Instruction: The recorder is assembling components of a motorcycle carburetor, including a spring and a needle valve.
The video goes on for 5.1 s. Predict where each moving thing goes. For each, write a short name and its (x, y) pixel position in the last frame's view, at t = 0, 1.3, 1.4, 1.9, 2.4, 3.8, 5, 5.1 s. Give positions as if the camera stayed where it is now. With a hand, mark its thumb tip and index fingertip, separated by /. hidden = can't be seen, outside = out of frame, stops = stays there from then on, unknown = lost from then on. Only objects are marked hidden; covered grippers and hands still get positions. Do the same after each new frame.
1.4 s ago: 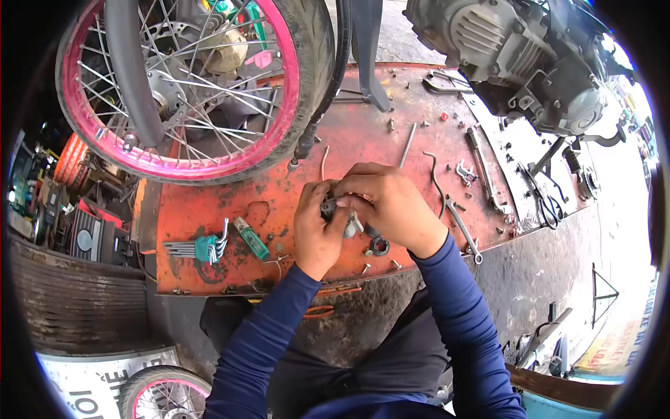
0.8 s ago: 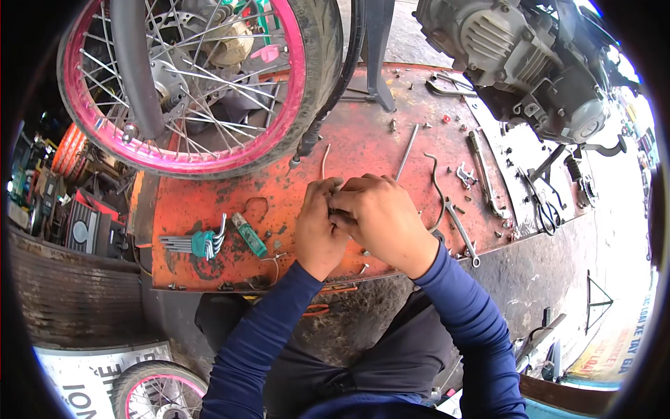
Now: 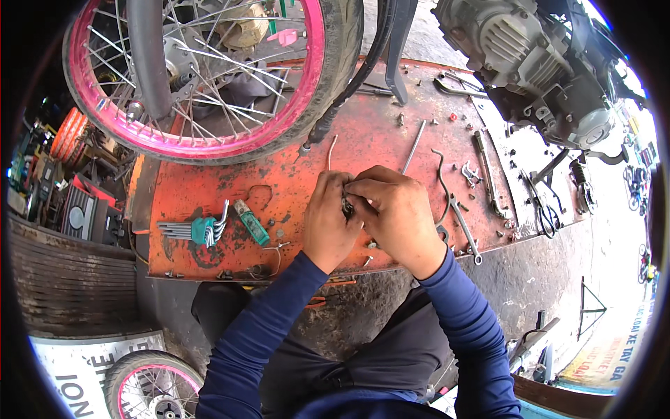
grey metal carburetor body: (348, 211) (348, 211) (350, 212) (343, 223) (339, 220) (339, 217) (338, 239) (338, 240)
round black diaphragm valve with metal center: hidden (330, 205) (332, 207) (335, 224) (329, 223) (342, 218) (380, 241) (385, 242)
small dark valve cover: (347, 199) (393, 187) (394, 182) (378, 167) stops
small coil spring: hidden (387, 183) (388, 178) (371, 164) (381, 159) stops
left hand: (357, 201)/(349, 179) (354, 202)/(345, 190) (357, 206)/(346, 196) (355, 221)/(346, 208) (355, 225)/(342, 205) (351, 234)/(339, 199) (345, 263)/(332, 218) (343, 267)/(330, 222)
right hand: (356, 202)/(355, 194) (388, 198)/(390, 177) (395, 190)/(395, 172) (384, 171)/(375, 162) (389, 178)/(391, 158) (360, 225)/(355, 212) (388, 245)/(389, 239) (393, 246)/(394, 240)

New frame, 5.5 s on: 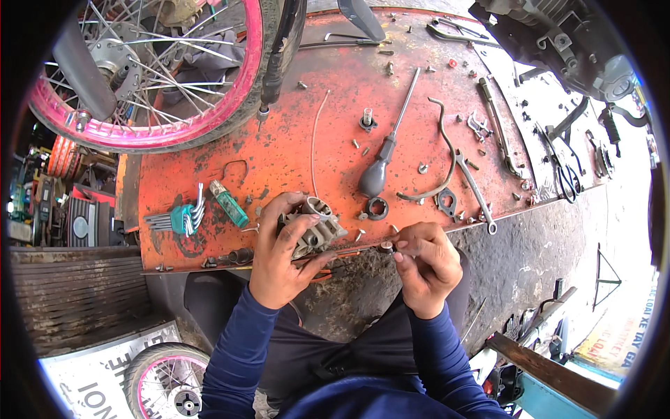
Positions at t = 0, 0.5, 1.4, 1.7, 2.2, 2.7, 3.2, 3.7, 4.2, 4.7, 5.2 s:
grey metal carburetor body: (313, 229) (313, 234) (337, 290) stops
round black diaphragm valve with metal center: (387, 246) (389, 282) (394, 276) (394, 245) (415, 162) (436, 184) (429, 248) (416, 281) (420, 305) (412, 302) (389, 296)
left hand: (330, 255)/(318, 216) (327, 259)/(307, 214) (344, 301)/(316, 268) (380, 233)/(389, 235) (385, 165)/(389, 149) (394, 196)/(418, 160) (410, 262)/(405, 219) (404, 308)/(394, 255) (402, 328)/(398, 273) (395, 325)/(385, 276) (394, 305)/(381, 270)
right hand: (393, 250)/(401, 243) (390, 285)/(400, 287) (392, 281)/(408, 283) (406, 249)/(413, 257) (437, 172)/(419, 160) (463, 196)/(436, 174) (462, 247)/(437, 225) (469, 259)/(405, 254) (471, 264)/(413, 282) (468, 286)/(406, 292) (397, 285)/(409, 270)

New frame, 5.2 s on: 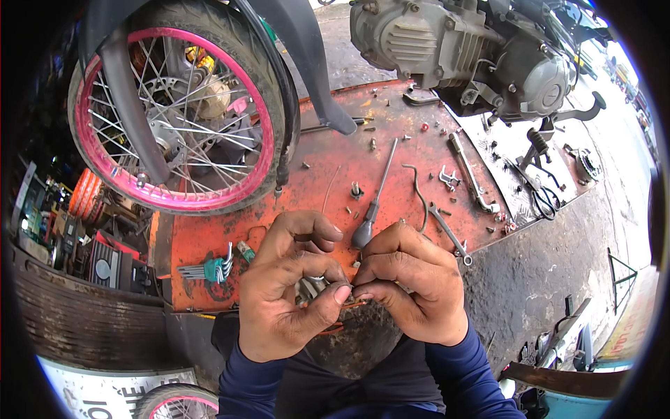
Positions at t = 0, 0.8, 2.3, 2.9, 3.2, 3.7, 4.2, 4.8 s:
round black diaphragm valve with metal center: (352, 291) (367, 291) (380, 276) (359, 273) (351, 273) (350, 268) (351, 267) (356, 270)
left hand: (351, 292)/(344, 274) (365, 301)/(364, 286) (375, 273)/(373, 266) (350, 266)/(359, 263) (336, 263)/(353, 263) (334, 261)/(348, 266) (338, 259)/(345, 264) (342, 268)/(343, 263)
right hand: (360, 288)/(362, 276) (375, 282)/(371, 282) (396, 273)/(384, 269) (372, 279)/(363, 273) (365, 278)/(356, 271) (362, 273)/(354, 266) (359, 276)/(352, 271) (370, 275)/(359, 263)

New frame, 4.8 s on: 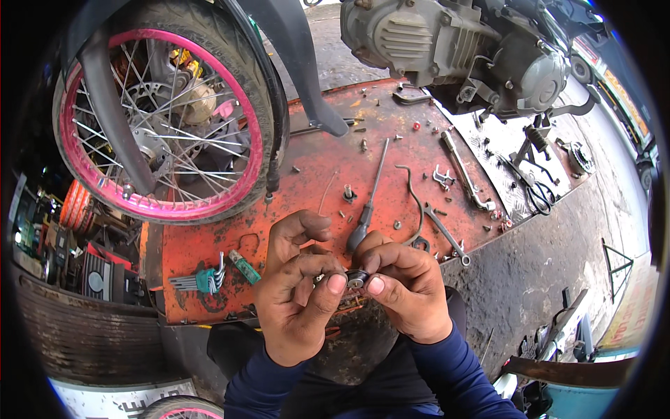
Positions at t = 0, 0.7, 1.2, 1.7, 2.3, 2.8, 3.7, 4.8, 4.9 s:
grey metal carburetor body: (316, 287) (316, 287) (316, 287) (316, 287) (316, 287) (311, 274) (313, 242) (333, 263) (332, 266)
round black diaphragm valve with metal center: (356, 281) (357, 294) (356, 292) (359, 283) (333, 270) (336, 265) (360, 225) (332, 259) (318, 262)
left hand: (341, 279)/(341, 273) (349, 293)/(355, 283) (355, 312)/(347, 304) (355, 298)/(347, 271) (310, 307)/(281, 268) (306, 295)/(299, 255) (309, 243)/(294, 203) (341, 285)/(323, 218) (338, 283)/(320, 221)
right hand: (370, 285)/(358, 273) (373, 290)/(360, 287) (365, 308)/(361, 294) (362, 295)/(368, 276) (340, 274)/(336, 273) (343, 264)/(334, 265) (373, 227)/(357, 222) (355, 247)/(351, 237) (342, 257)/(326, 249)

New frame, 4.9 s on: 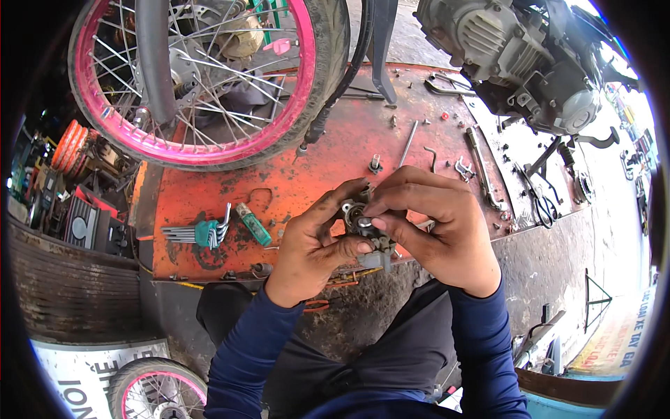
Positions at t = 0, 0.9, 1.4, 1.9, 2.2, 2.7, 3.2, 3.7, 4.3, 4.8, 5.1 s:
grey metal carburetor body: (368, 230) (362, 238) (362, 237) (362, 246) (361, 248) (359, 246) (362, 247) (362, 247) (364, 254) (368, 249) (378, 251)
round black diaphragm valve with metal center: (364, 222) (353, 219) (354, 228) (354, 233) (352, 232) (351, 227) (354, 227) (354, 226) (356, 239) (377, 254) (387, 270)
left hand: (373, 249)/(361, 181) (354, 239)/(352, 185) (358, 242)/(356, 190) (356, 241)/(358, 199) (357, 236)/(361, 201) (349, 229)/(354, 198) (345, 227)/(351, 200) (339, 230)/(353, 196) (358, 253)/(358, 206) (369, 268)/(370, 211) (380, 282)/(386, 222)
right hand: (389, 221)/(378, 209) (374, 216)/(357, 198) (372, 225)/(370, 213) (372, 232)/(368, 217) (373, 227)/(365, 214) (367, 242)/(362, 218) (368, 239)/(368, 216) (369, 234)/(367, 212) (373, 238)/(371, 220) (388, 266)/(389, 251) (396, 288)/(395, 273)

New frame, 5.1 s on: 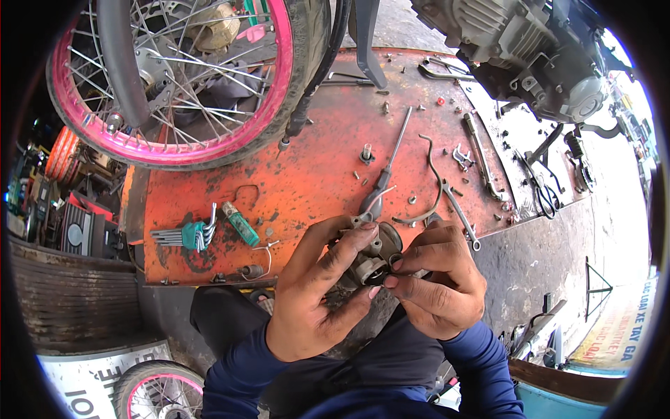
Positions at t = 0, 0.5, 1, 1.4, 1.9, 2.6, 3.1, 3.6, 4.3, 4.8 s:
grey metal carburetor body: (368, 255) (368, 264) (367, 254) (370, 253) (368, 257) (360, 255) (345, 239) (339, 237) (350, 242) (350, 247)
round black diaphragm valve with metal center: (378, 275) (385, 290) (380, 279) (376, 270) (375, 272) (359, 249) (331, 221) (327, 219) (335, 226) (341, 231)
small coil spring: (367, 150) (367, 150) (367, 150) (367, 150) (367, 150) (367, 150) (364, 148) (370, 144) (393, 181) (351, 233)
left hand: (371, 287)/(375, 224) (377, 299)/(387, 240) (373, 291)/(385, 231) (373, 284)/(380, 223) (375, 290)/(377, 223) (362, 271)/(359, 213) (340, 240)/(333, 197) (334, 239)/(328, 197) (341, 247)/(334, 199) (314, 227)/(343, 205)
right hand: (389, 293)/(387, 280) (392, 312)/(390, 297) (385, 284)/(398, 271) (385, 278)/(390, 258) (384, 275)/(387, 256) (377, 258)/(378, 234) (369, 163)/(372, 148) (371, 148)/(376, 141) (405, 190)/(405, 179) (377, 254)/(364, 236)

